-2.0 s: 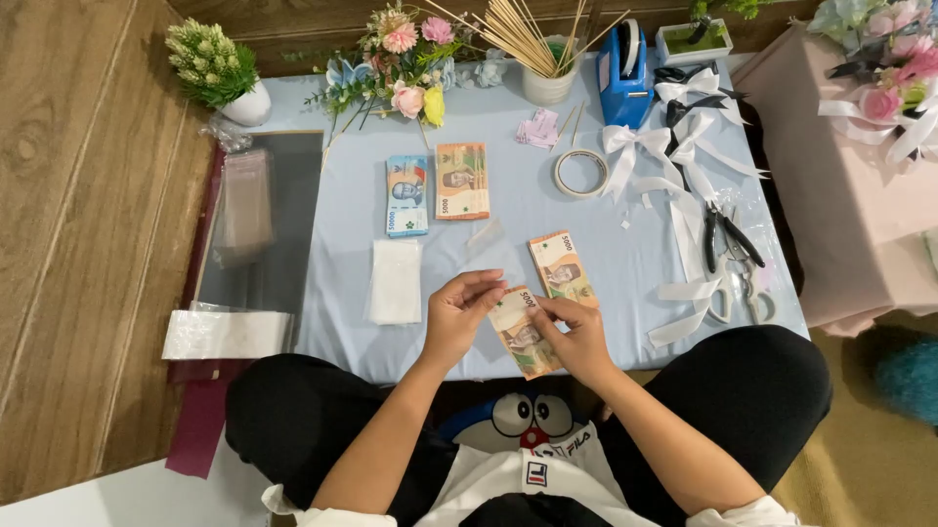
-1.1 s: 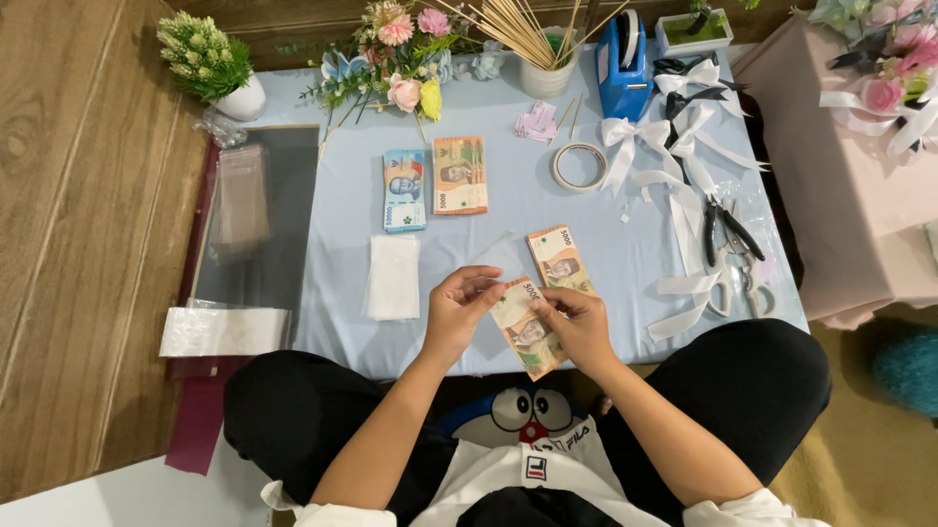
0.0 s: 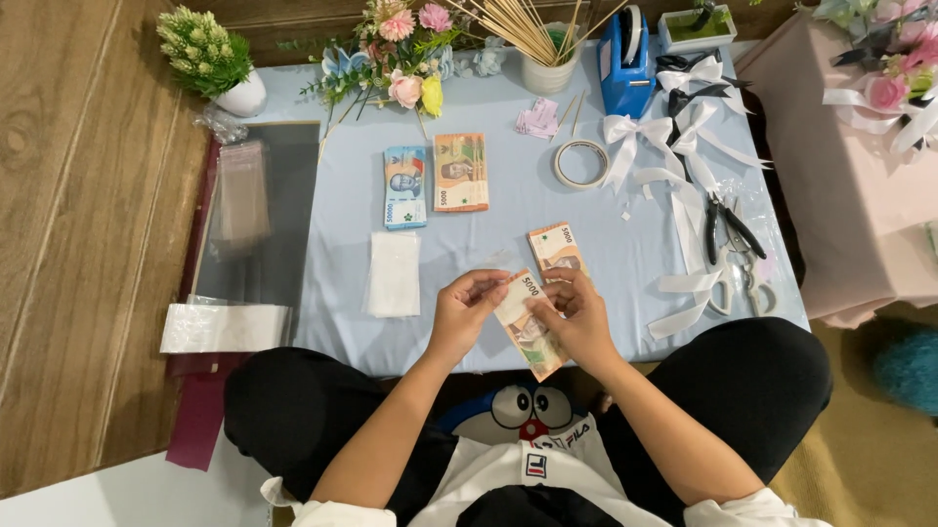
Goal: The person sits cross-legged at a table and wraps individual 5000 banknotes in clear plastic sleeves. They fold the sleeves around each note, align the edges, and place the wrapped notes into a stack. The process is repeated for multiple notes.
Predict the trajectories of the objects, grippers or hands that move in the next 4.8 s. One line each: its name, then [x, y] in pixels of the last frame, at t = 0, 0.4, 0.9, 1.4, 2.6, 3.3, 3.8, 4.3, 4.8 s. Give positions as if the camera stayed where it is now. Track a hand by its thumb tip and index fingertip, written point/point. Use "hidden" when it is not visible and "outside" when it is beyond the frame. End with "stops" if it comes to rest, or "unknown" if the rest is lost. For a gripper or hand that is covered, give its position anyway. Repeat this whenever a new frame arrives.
orange 5000 banknote: [529, 325] [525, 307] [534, 306] [514, 294] [515, 299] [515, 296] [514, 291] [512, 284] [508, 275]
clear plastic sleeve: [507, 272] [509, 272] [521, 292] [514, 294] [515, 299] [515, 296] [514, 291] [512, 284] [508, 275]
left hand: [509, 285]/[508, 271] [506, 288]/[503, 273] [538, 330]/[528, 288] [499, 285]/[490, 264] [490, 292]/[492, 283] [503, 289]/[502, 284] [509, 294]/[509, 289] [521, 298]/[520, 295] [518, 297]/[518, 292]
right hand: [534, 305]/[548, 274] [528, 304]/[546, 277] [532, 296]/[538, 288] [523, 301]/[530, 283] [527, 298]/[533, 292] [526, 304]/[532, 299] [532, 302]/[537, 298] [535, 297]/[541, 293] [524, 298]/[532, 277]

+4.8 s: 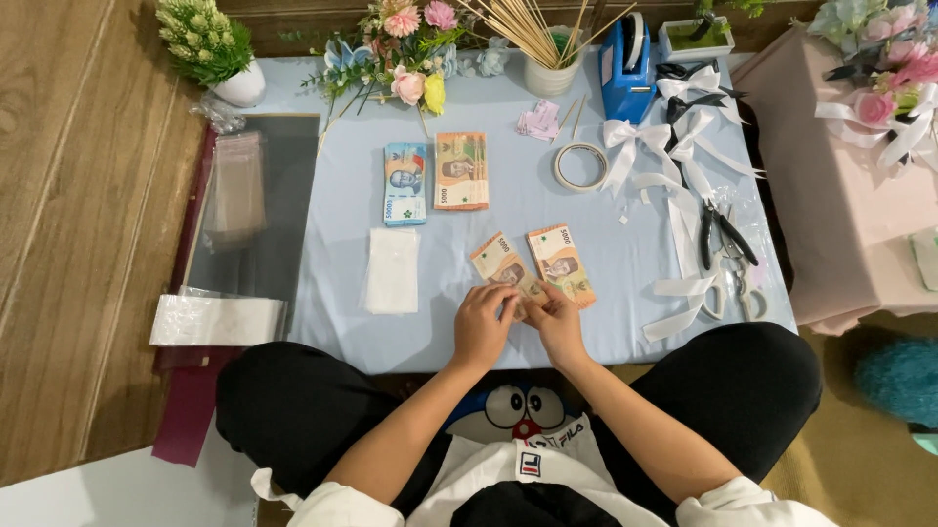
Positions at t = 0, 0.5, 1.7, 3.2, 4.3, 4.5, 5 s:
orange 5000 banknote: [507, 275] [508, 268] [507, 261] [493, 300] stops
clear plastic sleeve: [507, 275] [508, 268] [507, 261] [492, 297] stops
left hand: [517, 297]/[516, 292] [526, 306]/[526, 301] [546, 324]/[547, 317] [474, 289]/[467, 274] [492, 351]/[494, 296] [492, 349]/[490, 282] [492, 351]/[496, 317]
right hand: [522, 298]/[530, 278] [533, 300]/[538, 283] [531, 281]/[536, 285] [504, 323]/[519, 291] [508, 342]/[501, 300] [509, 342]/[501, 283] [511, 330]/[505, 323]

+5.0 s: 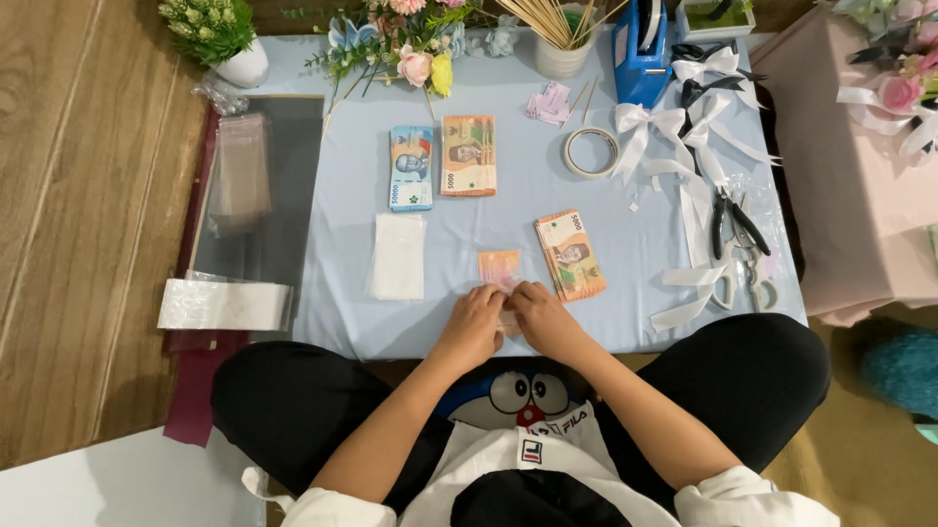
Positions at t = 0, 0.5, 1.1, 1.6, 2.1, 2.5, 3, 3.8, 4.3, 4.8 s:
orange 5000 banknote: [501, 288] [504, 290] [506, 288] [527, 294] [520, 285] [519, 283] [515, 303] [524, 292] [512, 268] [483, 210]
clear plastic sleeve: [501, 288] [504, 290] [506, 285] [527, 293] [520, 283] [519, 280] [515, 303] [524, 292] [512, 268] [483, 210]
left hand: [499, 337]/[504, 303] [478, 269]/[483, 248] [490, 254]/[485, 251] [508, 281]/[477, 252] [502, 277]/[510, 267] [504, 280]/[504, 274] [504, 281]/[499, 282] [510, 287]/[499, 263] [494, 274]/[493, 262] [464, 215]/[466, 197]
right hand: [518, 317]/[512, 310] [518, 319]/[512, 268] [499, 296]/[511, 256] [527, 291]/[541, 259] [536, 280]/[536, 268] [536, 278]/[539, 272] [537, 286]/[538, 282] [536, 280]/[541, 280] [551, 260]/[558, 249] [559, 278]/[581, 246]

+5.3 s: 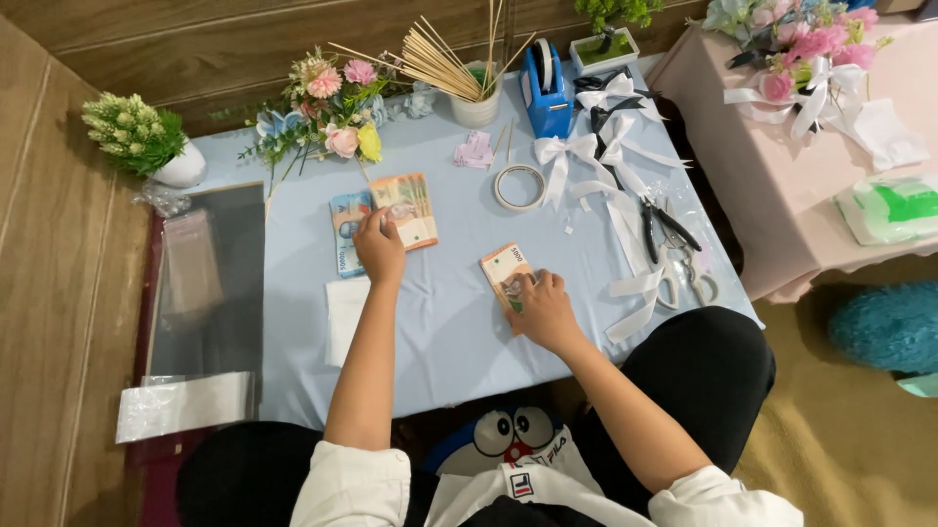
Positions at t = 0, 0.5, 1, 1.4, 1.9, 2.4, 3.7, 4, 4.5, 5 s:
stack of sleeved orange banknotes: [405, 212] [405, 212] [413, 212] [415, 213] [421, 216] [425, 295] [458, 348] stops
stack of loose orange banknotes: [513, 284] [513, 282] [509, 286] [509, 294] [507, 292] [534, 271] [542, 273] stops
left hand: [390, 221]/[387, 209] [409, 225]/[382, 209] [415, 227]/[384, 211] [425, 230]/[388, 223] [432, 234]/[396, 223] [421, 321]/[418, 285] [440, 372]/[422, 349] [438, 365]/[423, 344] [478, 361]/[455, 321] [462, 343]/[465, 327]
right hand: [507, 315]/[522, 280] [509, 314]/[523, 280] [502, 315]/[522, 287] [504, 319]/[534, 272] [504, 316]/[521, 283] [507, 278]/[542, 238] [488, 368]/[485, 314] [495, 357]/[487, 313] [493, 348]/[484, 323] [490, 361]/[489, 300]

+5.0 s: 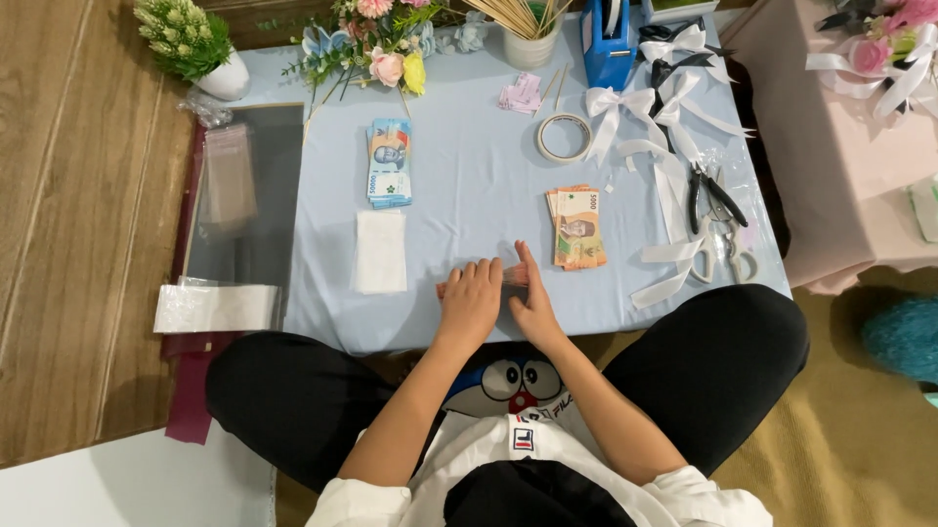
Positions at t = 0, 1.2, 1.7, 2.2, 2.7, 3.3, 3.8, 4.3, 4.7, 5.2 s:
stack of sleeved orange banknotes: [487, 281] [490, 285] [483, 273] [483, 271] [424, 258] [442, 261] [471, 275] [474, 274] [468, 273] [408, 251]
small bunch of sleeved orange banknotes: hidden hidden [490, 263] [487, 255] [499, 239] [489, 238] stops
left hand: [491, 280]/[496, 265] [490, 264]/[496, 266] [484, 259]/[488, 254] [493, 258]/[488, 250] [427, 242]/[425, 241] [448, 239]/[449, 237] [483, 259]/[478, 257] [482, 268]/[478, 256] [476, 256]/[475, 247] [418, 237]/[409, 232]
right hand: [515, 303]/[523, 242] [501, 284]/[513, 278] [515, 266]/[520, 270] [506, 262]/[517, 277] [515, 242]/[517, 245] [515, 245]/[532, 220] [481, 286]/[499, 260] [489, 273]/[499, 271] [502, 268]/[513, 272] [527, 246]/[538, 246]

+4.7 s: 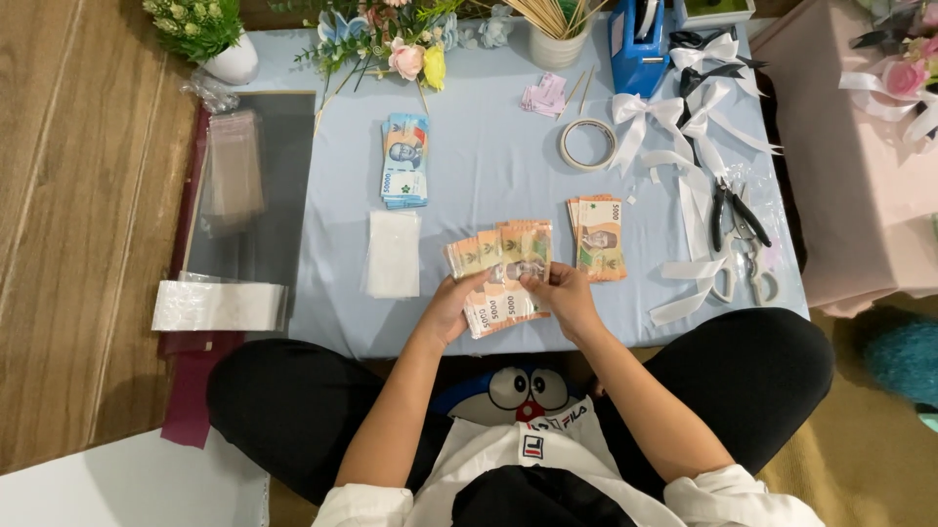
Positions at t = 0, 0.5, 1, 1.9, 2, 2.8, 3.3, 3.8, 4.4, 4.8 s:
stack of sleeved orange banknotes: [485, 285] [424, 261] [479, 282] [451, 271] [452, 270] [479, 280] [467, 275] [486, 282] [474, 278] [452, 269]
left hand: [497, 271]/[493, 258] [437, 248]/[425, 240] [491, 269]/[485, 259] [470, 258]/[456, 247] [468, 262]/[456, 250] [497, 269]/[486, 257] [479, 266]/[467, 255] [499, 279]/[491, 262] [492, 269]/[481, 255] [468, 263]/[453, 244]
right hand: [520, 282]/[530, 286] [546, 260]/[557, 260] [497, 288]/[511, 266] [525, 277]/[550, 248] [525, 275]/[558, 241] [515, 278]/[528, 282] [518, 269]/[542, 245] [511, 287]/[519, 287] [526, 275]/[532, 268] [525, 272]/[550, 240]

